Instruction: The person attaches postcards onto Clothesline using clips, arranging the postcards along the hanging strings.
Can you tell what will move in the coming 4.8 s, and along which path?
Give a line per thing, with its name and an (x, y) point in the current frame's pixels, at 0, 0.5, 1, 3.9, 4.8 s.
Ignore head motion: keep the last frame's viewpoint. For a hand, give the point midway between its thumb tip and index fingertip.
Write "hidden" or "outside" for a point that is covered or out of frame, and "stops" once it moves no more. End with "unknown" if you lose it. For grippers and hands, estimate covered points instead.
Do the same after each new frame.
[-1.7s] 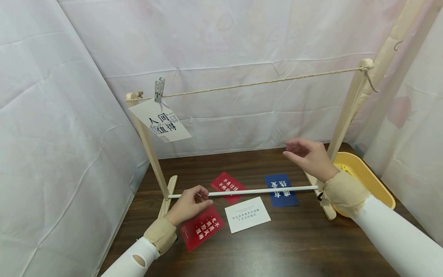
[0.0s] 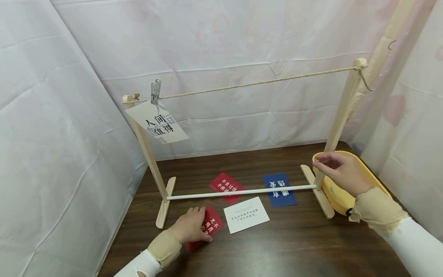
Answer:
red postcard reading 不畏风雨 无惧险阻: (204, 228) (201, 226) (199, 225) (199, 214) (202, 202)
left hand: (208, 227) (204, 224) (200, 226) (199, 215) (202, 200)
right hand: (316, 163) (330, 162) (340, 164) unknown

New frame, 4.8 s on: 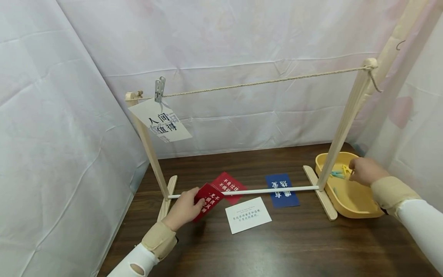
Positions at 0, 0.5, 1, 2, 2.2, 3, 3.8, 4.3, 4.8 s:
red postcard reading 不畏风雨 无惧险阻: (204, 202) (207, 191) (208, 185) (210, 177) (209, 175) (211, 169) (212, 167) (212, 164) (211, 158)
gray clothespin: hidden (352, 170) (350, 168) (351, 165) (351, 164) (349, 163) (341, 160) (332, 161) (323, 159)
left hand: (204, 200) (203, 189) (204, 183) (207, 173) (206, 170) (207, 166) (207, 163) (207, 160) (206, 154)

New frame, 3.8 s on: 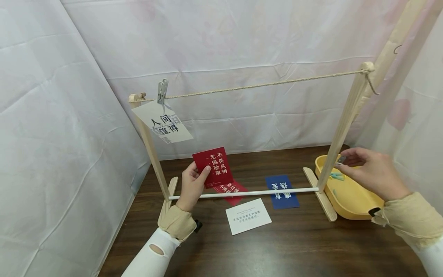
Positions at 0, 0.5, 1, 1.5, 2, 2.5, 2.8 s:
red postcard reading 不畏风雨 无惧险阻: (213, 168) (212, 165) (212, 159) (213, 153) (210, 146) (210, 139) hidden
gray clothespin: (340, 162) (331, 162) (323, 160) (313, 159) (306, 155) (301, 155) hidden
left hand: (208, 164) (208, 161) (207, 155) (208, 150) (205, 143) (204, 135) unknown
right hand: (341, 164) (334, 163) (324, 162) (314, 160) (307, 157) (302, 157) unknown

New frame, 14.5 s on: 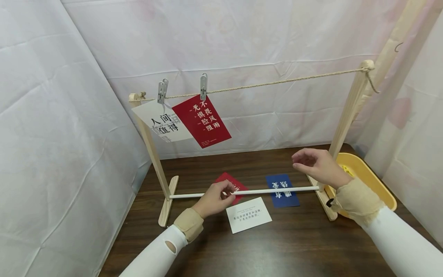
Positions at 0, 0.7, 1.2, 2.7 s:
left hand: (234, 196) (242, 211) (246, 217) (244, 214)
right hand: (294, 164) (304, 169) (311, 172) (344, 167)

